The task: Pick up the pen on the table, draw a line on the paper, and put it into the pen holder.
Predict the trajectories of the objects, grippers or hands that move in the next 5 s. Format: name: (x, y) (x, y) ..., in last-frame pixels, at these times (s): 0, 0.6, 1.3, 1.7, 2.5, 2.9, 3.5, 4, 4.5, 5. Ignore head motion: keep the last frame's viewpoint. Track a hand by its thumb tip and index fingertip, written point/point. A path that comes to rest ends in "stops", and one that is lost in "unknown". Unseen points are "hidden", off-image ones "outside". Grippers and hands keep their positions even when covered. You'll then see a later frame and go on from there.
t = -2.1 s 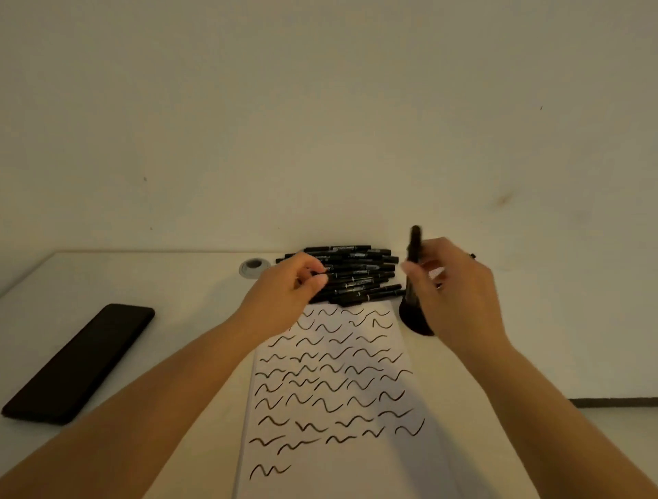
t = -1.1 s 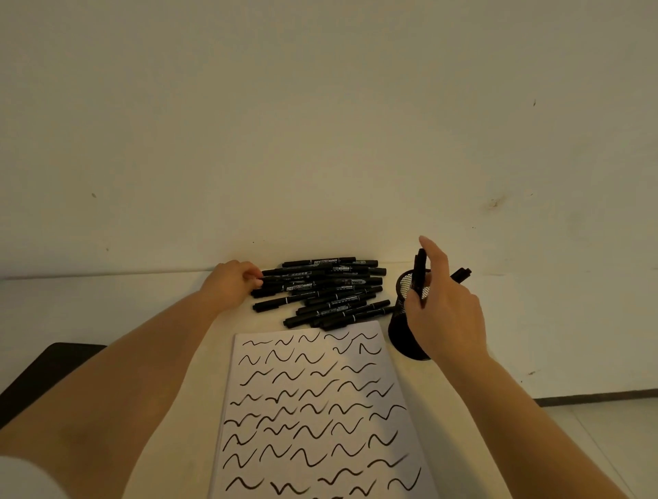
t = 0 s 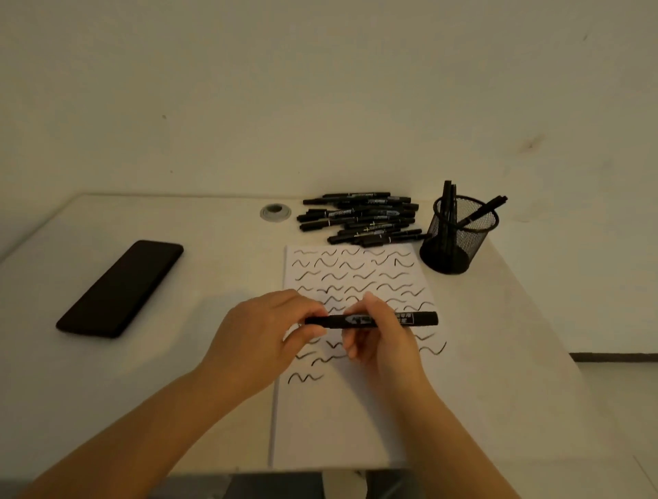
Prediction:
black marker pen with white label: (370, 320) (387, 357) (388, 350) (378, 357) (378, 311) (367, 317) (358, 322) (352, 325) (333, 304) (402, 252)
left hand: (325, 325)/(326, 317) (342, 373)/(332, 388) (305, 324)/(314, 335) (300, 324)/(312, 331) (305, 332)/(310, 326) (310, 340)/(314, 335) (311, 333)/(312, 332) (311, 340)/(317, 360) (296, 301)/(303, 299) (374, 212)/(373, 218)
right hand: (359, 295)/(342, 316) (353, 346)/(356, 374) (349, 344)/(347, 354) (341, 352)/(353, 367) (358, 289)/(350, 313) (340, 305)/(336, 322) (332, 312)/(340, 329) (325, 322)/(333, 334) (348, 309)/(346, 304) (386, 243)/(380, 231)

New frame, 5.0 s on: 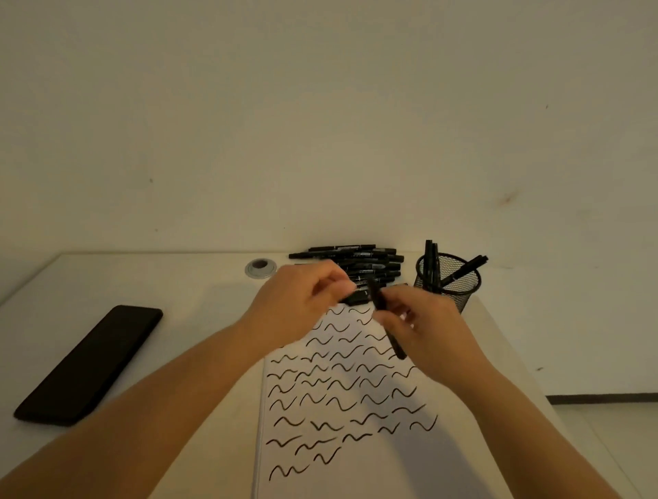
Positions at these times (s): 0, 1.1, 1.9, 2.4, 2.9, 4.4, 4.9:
black marker pen with white label: (386, 319) (462, 247) hidden hidden hidden hidden hidden
black marker pen: hidden (335, 249) (369, 274) (391, 412) (399, 415) (380, 388) (357, 393)
left hand: (355, 283)/(354, 287) (310, 250)/(307, 248) (349, 289)/(353, 280) (339, 436)/(338, 411) (275, 396)/(287, 413) (309, 406)/(315, 400) (314, 413)/(317, 404)
right hand: (369, 310)/(364, 296) (450, 249)/(471, 206) (386, 286)/(385, 280) (359, 387)/(363, 419) (358, 422)/(356, 419) (364, 372)/(356, 387) (343, 387)/(342, 394)

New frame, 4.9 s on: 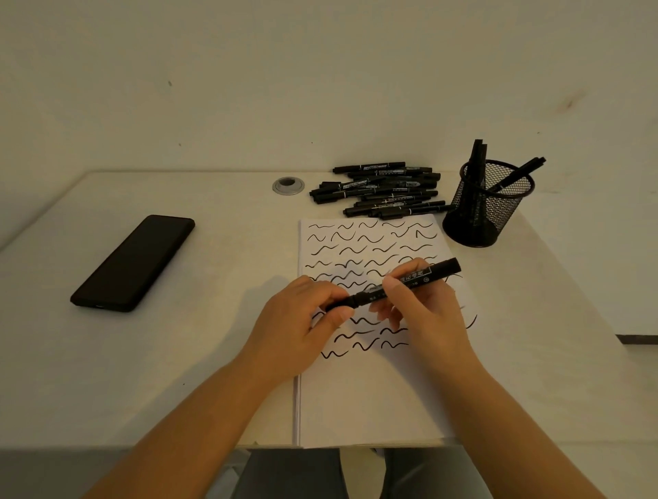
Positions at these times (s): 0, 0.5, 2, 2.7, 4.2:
black marker pen: (396, 286) (394, 289) (525, 123) (507, 163) hidden
slim black twin-tip marker pen: (369, 167) (369, 167) (369, 167) (374, 164) (476, 274)
left hand: (351, 305)/(352, 300) (343, 297)/(348, 304) (379, 169)/(378, 165) (355, 168)/(358, 167) (432, 298)/(432, 299)
right hand: (382, 279)/(381, 285) (374, 285)/(377, 294) (515, 116)/(528, 96) (493, 168)/(508, 132) (449, 264)/(430, 283)

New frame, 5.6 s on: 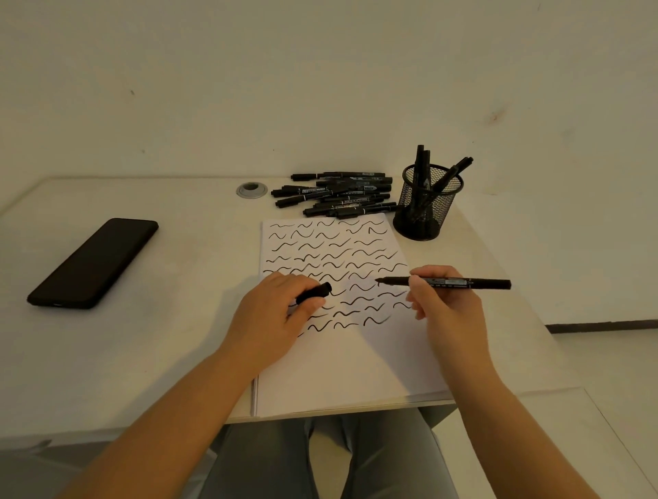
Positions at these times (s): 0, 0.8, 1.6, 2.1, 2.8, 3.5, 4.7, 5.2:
slim black twin-tip marker pen: (444, 282) (355, 280) (317, 270) (354, 239) (483, 139) (440, 177) hidden hidden
thick black marker pen: hidden hidden hidden hidden hidden (346, 185) (385, 263) (402, 297)
left hand: (320, 294)/(322, 288) (316, 286)/(322, 291) (292, 267)/(290, 275) (369, 214)/(358, 215) (320, 168)/(321, 167) (324, 180)/(321, 181) (349, 268)/(346, 265) (365, 306)/(356, 322)
right hand: (412, 275)/(408, 274) (339, 273)/(334, 282) (352, 266)/(345, 264) (347, 235)/(341, 223) (485, 134)/(521, 94) (442, 175)/(438, 150) (375, 250)/(356, 260) (391, 282)/(373, 300)

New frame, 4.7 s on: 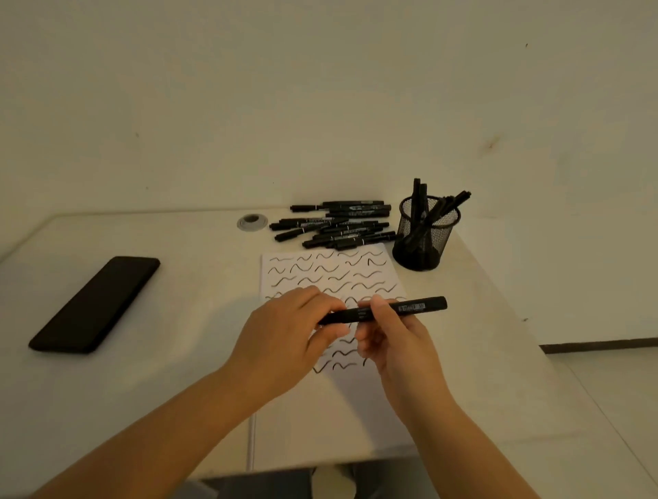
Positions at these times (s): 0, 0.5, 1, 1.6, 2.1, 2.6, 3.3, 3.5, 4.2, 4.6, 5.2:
thick black marker pen: (382, 311) (400, 347) (420, 351) (425, 364) (452, 324) (446, 339) (448, 340) (434, 346) (439, 364) (435, 372) (376, 312)
left hand: (346, 318)/(343, 311) (362, 358)/(354, 375) (375, 366)/(373, 404) (391, 374)/(387, 395) (342, 327)/(346, 346) (335, 339)/(333, 338) (372, 367)/(365, 352) (376, 376)/(368, 358) (394, 383)/(379, 375) (383, 381)/(386, 408) (353, 313)/(358, 323)
right hand: (372, 298)/(354, 307) (389, 330)/(371, 351) (409, 341)/(391, 357) (394, 343)/(421, 374) (421, 325)/(418, 321) (420, 338)/(415, 346) (427, 327)/(415, 338) (414, 333)/(402, 346) (410, 340)/(401, 375) (396, 356)/(401, 384) (420, 287)/(415, 307)

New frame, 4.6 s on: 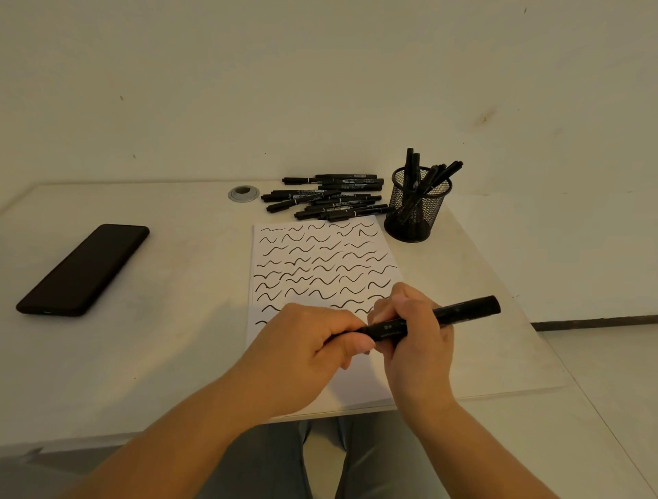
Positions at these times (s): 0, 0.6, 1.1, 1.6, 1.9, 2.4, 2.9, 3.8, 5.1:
thick black marker pen: (422, 320) (366, 269) (380, 195) (451, 130) (438, 152) (417, 177) hidden hidden hidden
thick black marker pen: hidden (351, 188) (351, 188) (351, 188) (351, 188) (355, 186) (359, 147) (326, 301) (326, 323)
left hand: (372, 329)/(374, 354) (344, 270)/(349, 279) (371, 185)/(356, 199) (326, 163)/(325, 166) (340, 177)/(333, 178) (346, 186)/(340, 187) (345, 154)/(342, 156) (283, 321)/(284, 310) (250, 318)/(263, 315)
right hand: (385, 305)/(389, 332) (410, 246)/(404, 264) (374, 213)/(373, 198) (445, 127)/(463, 106) (428, 150)/(455, 106) (427, 156)/(409, 154) (444, 144)/(431, 138) (304, 283)/(294, 308) (294, 328)/(297, 336)

